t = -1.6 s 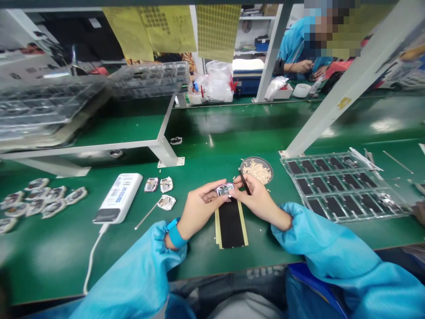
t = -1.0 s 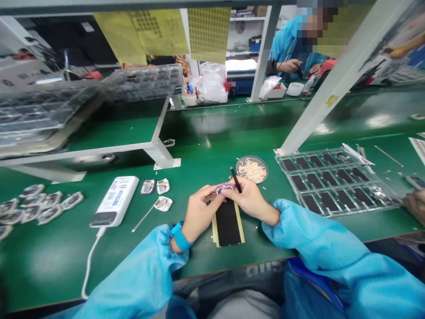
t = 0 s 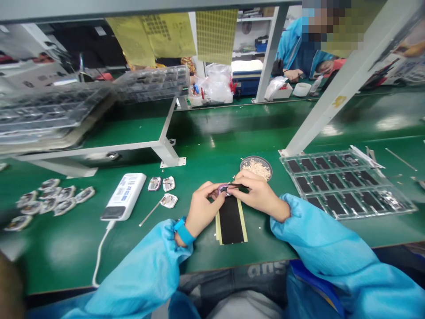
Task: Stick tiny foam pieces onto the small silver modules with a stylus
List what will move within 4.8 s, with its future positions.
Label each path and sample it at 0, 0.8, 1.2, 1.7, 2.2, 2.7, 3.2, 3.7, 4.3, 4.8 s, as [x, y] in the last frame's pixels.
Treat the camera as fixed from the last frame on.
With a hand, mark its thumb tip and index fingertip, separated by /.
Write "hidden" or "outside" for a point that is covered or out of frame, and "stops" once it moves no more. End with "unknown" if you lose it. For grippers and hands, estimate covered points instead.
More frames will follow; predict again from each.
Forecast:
black stylus: [238, 186] [261, 165] [266, 166] [245, 175] [246, 175] [249, 182] [248, 186] [248, 183] [250, 182] [370, 143]
small silver module: [222, 190] [204, 147] [191, 150] stops
small silver module: [169, 183] [167, 186] [166, 187] [214, 186] [219, 194] [218, 195] [218, 195] [219, 194] [223, 196] [226, 195]
left hand: [225, 192]/[228, 185] [212, 149]/[207, 140] [176, 190]/[171, 177] [225, 195]/[218, 180] [229, 205]/[225, 188] [222, 192]/[223, 188] [222, 192]/[223, 187] [223, 190]/[225, 184] [223, 190]/[226, 185] [228, 198]/[219, 184]
right hand: [231, 191]/[230, 188] [258, 166]/[259, 167] [259, 165]/[256, 174] [233, 184]/[235, 182] [234, 181]/[237, 180] [235, 188]/[234, 186] [233, 192]/[231, 188] [234, 191]/[233, 188] [237, 195]/[237, 191] [357, 149]/[354, 152]

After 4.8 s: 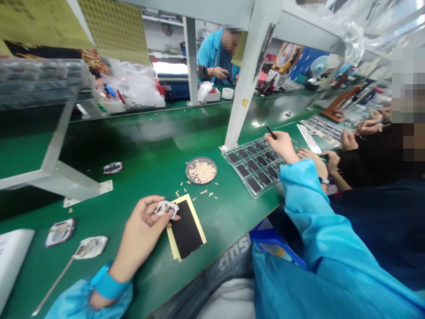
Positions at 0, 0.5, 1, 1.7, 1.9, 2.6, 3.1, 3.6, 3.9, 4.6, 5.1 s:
black stylus: [271, 132] [265, 129] [189, 181] [187, 188] [187, 188] [187, 191] [184, 189] [184, 189] [188, 187] [185, 195] [209, 159]
small silver module: [167, 209] [164, 213] [141, 219] [136, 211] [139, 209] [142, 207] [150, 206] [153, 206] [152, 207] [157, 207] [158, 175]
left hand: [175, 210]/[164, 199] [177, 205]/[173, 200] [160, 201]/[168, 199] [169, 210]/[167, 192] [174, 209]/[167, 191] [172, 208]/[169, 193] [174, 206]/[174, 197] [173, 205]/[173, 196] [172, 207]/[174, 197] [172, 209]/[177, 199] [159, 174]/[154, 169]
right hand: [266, 137]/[266, 140] [261, 137]/[263, 137] [176, 193]/[182, 191] [172, 199]/[180, 207] [173, 197]/[180, 203] [174, 205]/[176, 195] [166, 205]/[178, 201] [175, 193]/[178, 201] [176, 197]/[177, 196] [179, 205]/[176, 204] [206, 161]/[203, 159]

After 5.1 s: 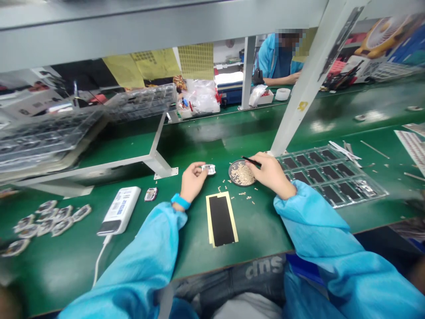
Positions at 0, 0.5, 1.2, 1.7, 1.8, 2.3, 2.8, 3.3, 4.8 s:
black stylus: [252, 161] [250, 175] [233, 183] [230, 183] [230, 181] [232, 180] [232, 182] [231, 182] [243, 157]
small silver module: [209, 169] [169, 163] stops
small silver module: [162, 210] [162, 210] [174, 206] [198, 187] [202, 189] [205, 191] [207, 195] [207, 195] [212, 201]
thin white strip: hidden hidden hidden [193, 206] [195, 208] [198, 213] [201, 210] [204, 206] hidden
left hand: [208, 168]/[205, 164] [169, 209]/[163, 202] [181, 209]/[171, 204] [205, 193]/[200, 183] [205, 194]/[205, 186] [204, 187]/[211, 191] [204, 189]/[215, 198] [202, 187]/[217, 202] [217, 200]/[216, 188]
right hand: [249, 163]/[246, 161] [243, 169]/[246, 180] [223, 193]/[226, 188] [220, 190]/[223, 187] [220, 190]/[223, 187] [222, 187]/[228, 183] [222, 195]/[221, 188] [221, 195]/[224, 193] [229, 170]/[230, 166]

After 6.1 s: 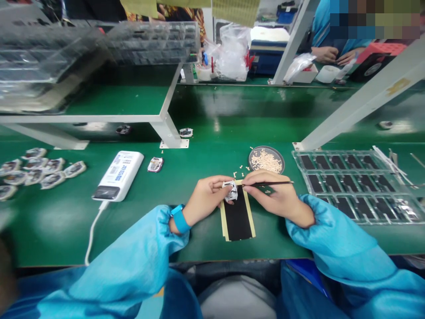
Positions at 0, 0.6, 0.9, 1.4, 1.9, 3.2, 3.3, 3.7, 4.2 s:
black stylus: [267, 183] [262, 177] [265, 177] outside hidden [251, 171] stops
small silver module: [230, 191] [228, 189] [245, 194] [290, 223] [284, 234] [237, 183] [240, 182] [243, 183] [247, 186]
left hand: [237, 187]/[235, 181] [229, 181]/[232, 174] [228, 181]/[229, 173] [245, 200]/[233, 177] [243, 197]/[232, 187] [225, 180]/[228, 166] [229, 185]/[229, 166] [232, 186]/[230, 167] [234, 187]/[233, 171]
right hand: [248, 191]/[244, 186] [247, 187]/[247, 184] [257, 197]/[251, 192] outside/[410, 173] unknown

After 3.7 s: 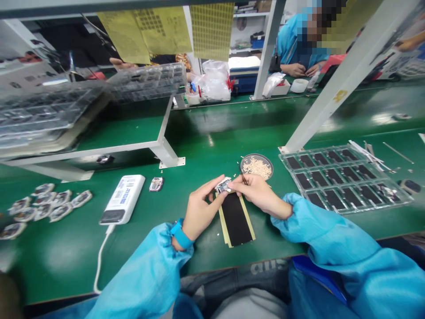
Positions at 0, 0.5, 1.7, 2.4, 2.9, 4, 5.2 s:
black stylus: [243, 178] [241, 179] [238, 183] [258, 158] [264, 154] [244, 173] [248, 184]
small silver module: [224, 185] [223, 186] [223, 189] [219, 160] [195, 150] stops
small silver module with purple rim: [156, 184] [156, 184] [156, 184] [156, 184] [157, 186] [220, 195] [219, 194]
left hand: [226, 193]/[223, 177] [228, 194]/[226, 180] [226, 193]/[228, 184] [219, 161]/[217, 155] [169, 182]/[156, 174] [224, 194]/[219, 190] [222, 190]/[219, 187]
right hand: [227, 184]/[232, 189] [225, 190]/[226, 182] [230, 191]/[230, 189] [253, 166]/[255, 168] [255, 164]/[258, 171] [232, 183]/[234, 182] [232, 193]/[232, 189]

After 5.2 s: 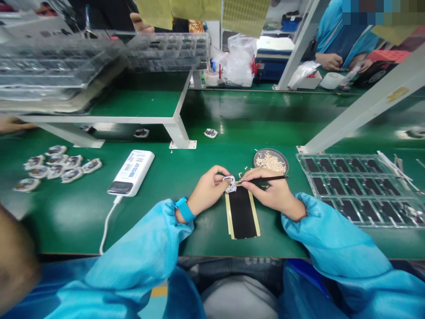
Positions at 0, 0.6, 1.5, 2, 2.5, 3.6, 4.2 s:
black stylus: [264, 179] [265, 173] hidden hidden hidden [274, 163] [263, 167]
small silver module with purple rim: [230, 183] [235, 185] [255, 200] [259, 197] [262, 207] [244, 173] [244, 172]
left hand: [233, 180]/[229, 177] [235, 181]/[229, 178] [249, 194]/[238, 177] [255, 183]/[243, 169] [260, 193]/[249, 184] [242, 182]/[244, 164] [245, 184]/[245, 162]
right hand: [245, 185]/[244, 181] [252, 190]/[249, 187] [419, 198]/outside unknown

